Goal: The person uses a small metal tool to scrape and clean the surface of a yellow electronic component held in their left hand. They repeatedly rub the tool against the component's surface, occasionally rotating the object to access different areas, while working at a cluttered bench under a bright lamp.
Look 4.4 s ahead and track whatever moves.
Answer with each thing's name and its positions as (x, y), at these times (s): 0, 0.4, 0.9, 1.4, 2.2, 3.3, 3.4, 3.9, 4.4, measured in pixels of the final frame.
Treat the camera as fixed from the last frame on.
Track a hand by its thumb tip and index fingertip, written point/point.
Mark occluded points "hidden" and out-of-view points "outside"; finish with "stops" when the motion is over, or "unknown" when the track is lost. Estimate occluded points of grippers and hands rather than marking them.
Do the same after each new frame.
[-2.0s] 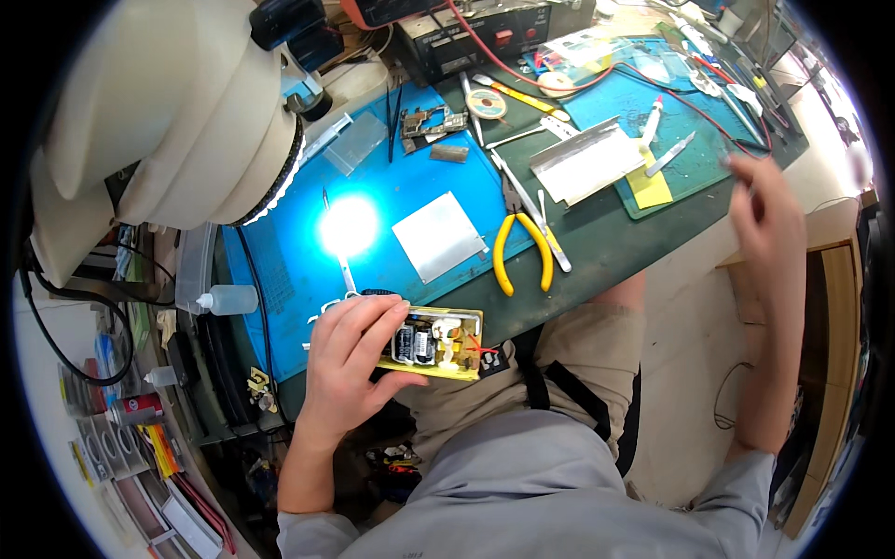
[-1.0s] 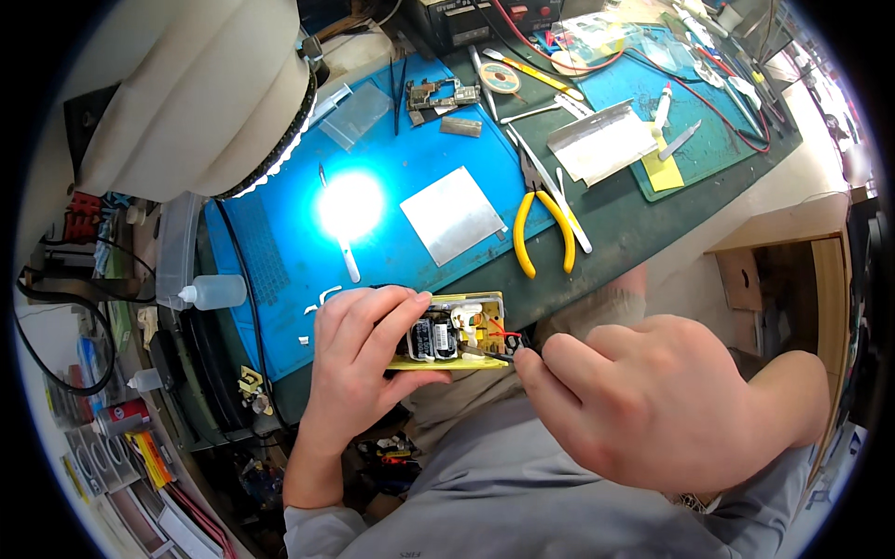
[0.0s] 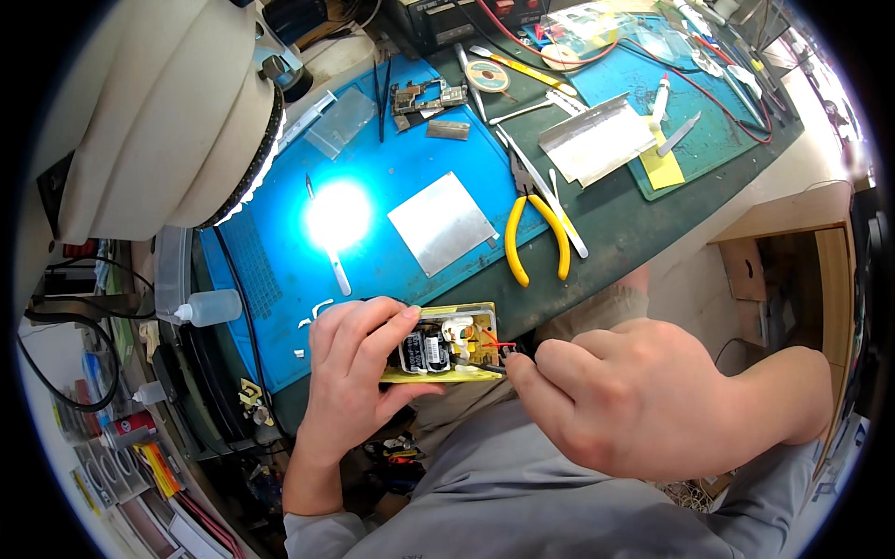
small metal scraping tool: (503, 370) (505, 371) (506, 369) (488, 371) hidden (515, 383) (510, 384) (491, 391) (489, 391)
right hand: (561, 407)/(578, 388) (566, 403)/(556, 372) (569, 401)/(556, 371) (557, 410)/(552, 382) (542, 441)/(560, 428) (586, 415)/(560, 376) (582, 415)/(561, 379) (545, 431)/(545, 411) (548, 441)/(515, 388)

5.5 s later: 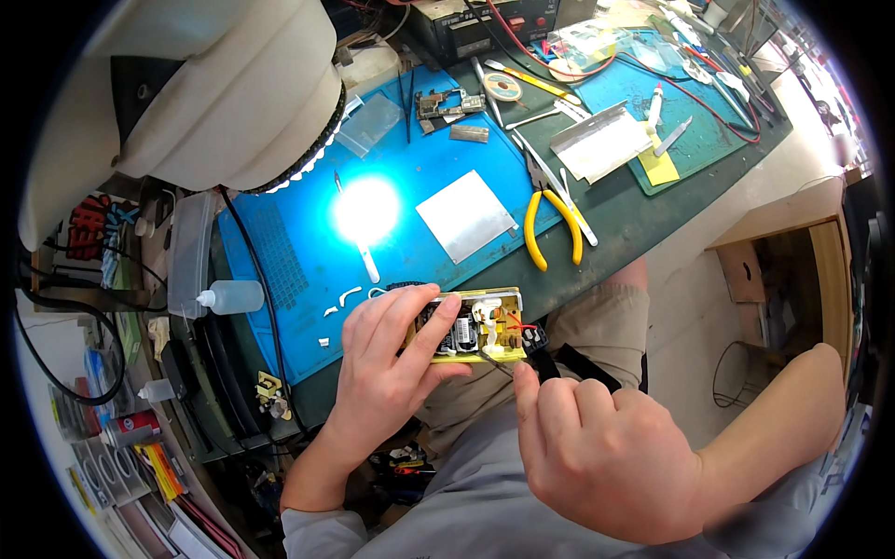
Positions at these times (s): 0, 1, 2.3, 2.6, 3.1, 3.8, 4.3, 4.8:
yellow power supply circuit board: (447, 326) (448, 325) (447, 326) (448, 325) (442, 332) (449, 337) (445, 334) (422, 344)
small metal scraping tool: (512, 375) (512, 375) (512, 376) (512, 369) (587, 358) (586, 309) (620, 299) (653, 320)
left hand: (465, 371)/(455, 300) (465, 373)/(451, 300) (463, 372)/(450, 300) (463, 370)/(451, 298) (456, 374)/(449, 327) (458, 369)/(443, 331) (445, 373)/(454, 317) (412, 373)/(411, 326)
right hand: (561, 405)/(542, 374) (562, 403)/(541, 376) (554, 396)/(545, 373) (563, 409)/(538, 373) (644, 380)/(609, 350) (629, 330)/(600, 297) (637, 331)/(623, 305) (669, 362)/(660, 341)

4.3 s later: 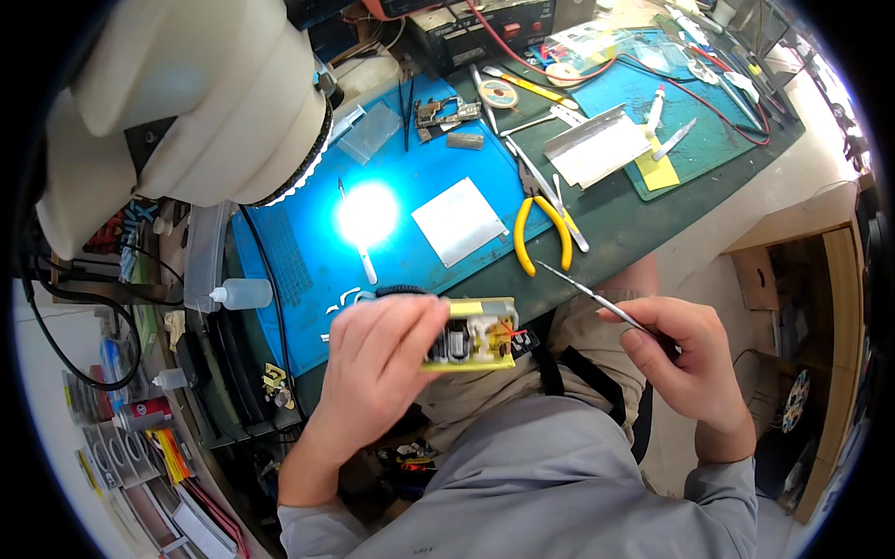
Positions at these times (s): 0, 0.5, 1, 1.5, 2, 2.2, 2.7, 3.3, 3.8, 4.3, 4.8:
yellow power supply circuit board: (436, 334) (412, 343) (428, 319) (432, 308) (433, 305) (434, 304) (417, 315) (432, 322) stops
small metal scraping tool: (607, 305) (640, 327) (617, 358) (595, 353) (559, 293) (559, 300) (537, 283) (520, 282) (519, 287) (520, 282) (520, 276)
left hand: (437, 371)/(443, 319) (405, 370)/(399, 325) (403, 347)/(412, 284) (397, 318)/(445, 278) (517, 353)/(380, 305) (475, 346)/(380, 299) (429, 374)/(357, 314) (426, 376)/(395, 331) (430, 377)/(402, 335) (434, 378)/(398, 340) (434, 377)/(389, 346)
right hand: (624, 338)/(609, 312) (657, 370)/(647, 349) (622, 372)/(623, 361) (600, 365)/(596, 357) (565, 317)/(555, 304) (563, 318)/(552, 306) (555, 302)/(531, 274) (546, 310)/(523, 278) (549, 312)/(523, 281) (549, 306)/(524, 275) (548, 303)/(525, 271)

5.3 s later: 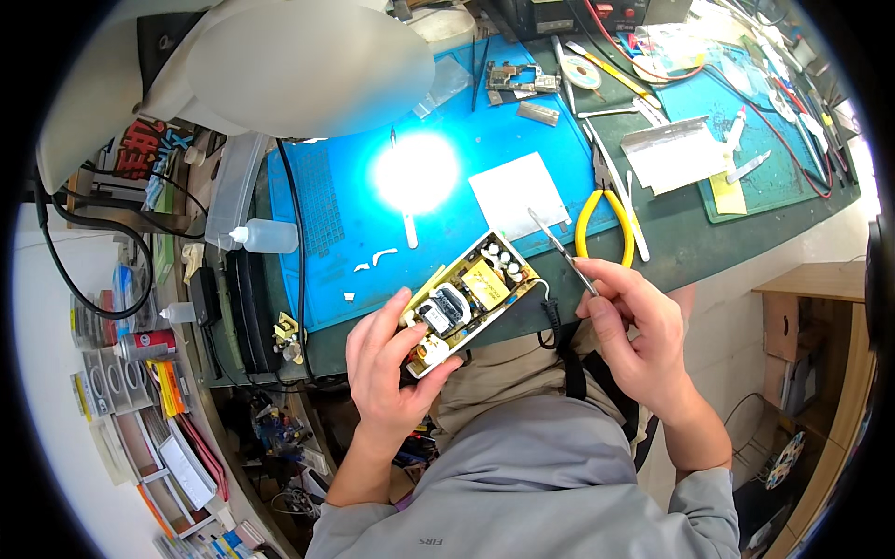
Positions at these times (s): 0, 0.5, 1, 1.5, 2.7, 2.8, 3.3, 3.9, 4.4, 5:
left hand: (461, 358)/(418, 325) (460, 360)/(434, 320) (449, 352)/(440, 307) (457, 352)/(442, 308) (457, 350)/(424, 317) (457, 351)/(425, 318) (457, 350)/(425, 316) (455, 351)/(425, 317) (446, 352)/(439, 303) (451, 353)/(446, 310)

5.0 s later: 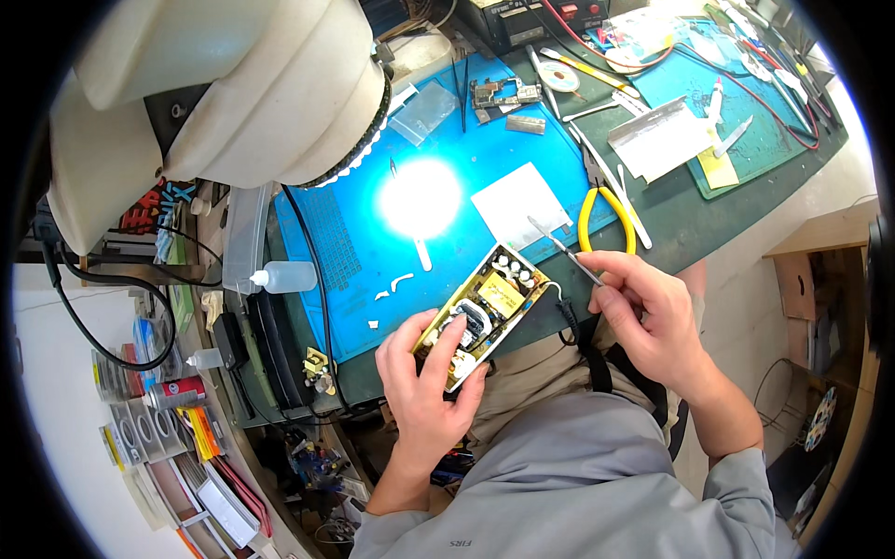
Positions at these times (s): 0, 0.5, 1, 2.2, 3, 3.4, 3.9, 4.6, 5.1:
small metal scraping tool: (578, 261) (578, 263) (734, 279) (707, 262) stops
left hand: (476, 365)/(465, 325) (443, 377)/(433, 354) (379, 337)/(376, 327) (433, 318)/(427, 310) (430, 315)/(427, 310) (426, 314)/(429, 306) (412, 309)/(420, 298) (573, 406)/(590, 374) (426, 358)/(408, 313)
right hand: (608, 299)/(585, 257) (609, 297)/(586, 258) (714, 304)/(710, 295) (703, 280)/(700, 268) stops

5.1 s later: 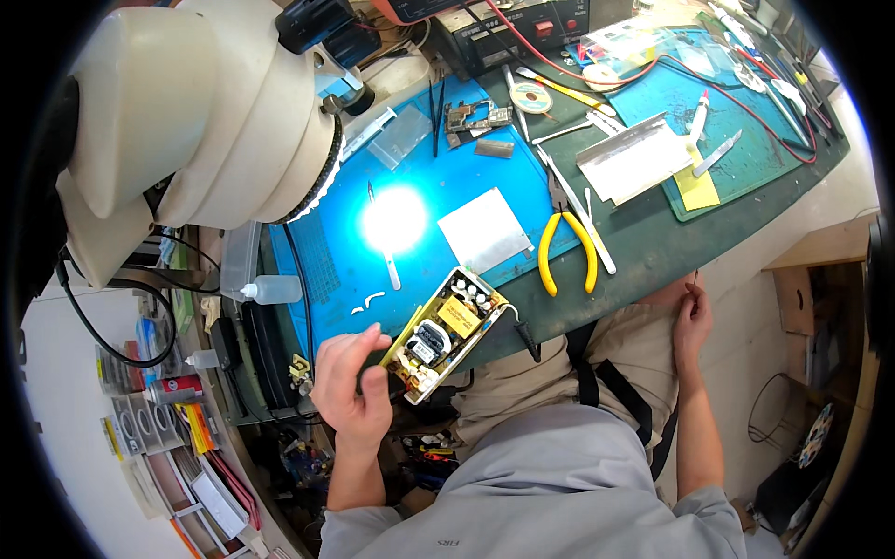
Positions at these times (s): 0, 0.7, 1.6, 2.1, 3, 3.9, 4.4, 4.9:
yellow power supply circuit board: (443, 333) (445, 335) (447, 337) (447, 336) (441, 334) (406, 359) stops
left hand: (390, 371)/(378, 329) (458, 377)/(424, 339) (460, 381)/(417, 349) (457, 377)/(421, 349) (445, 381)/(444, 338) (360, 364)/(394, 320) (351, 357)/(407, 317) (348, 352)/(410, 312)

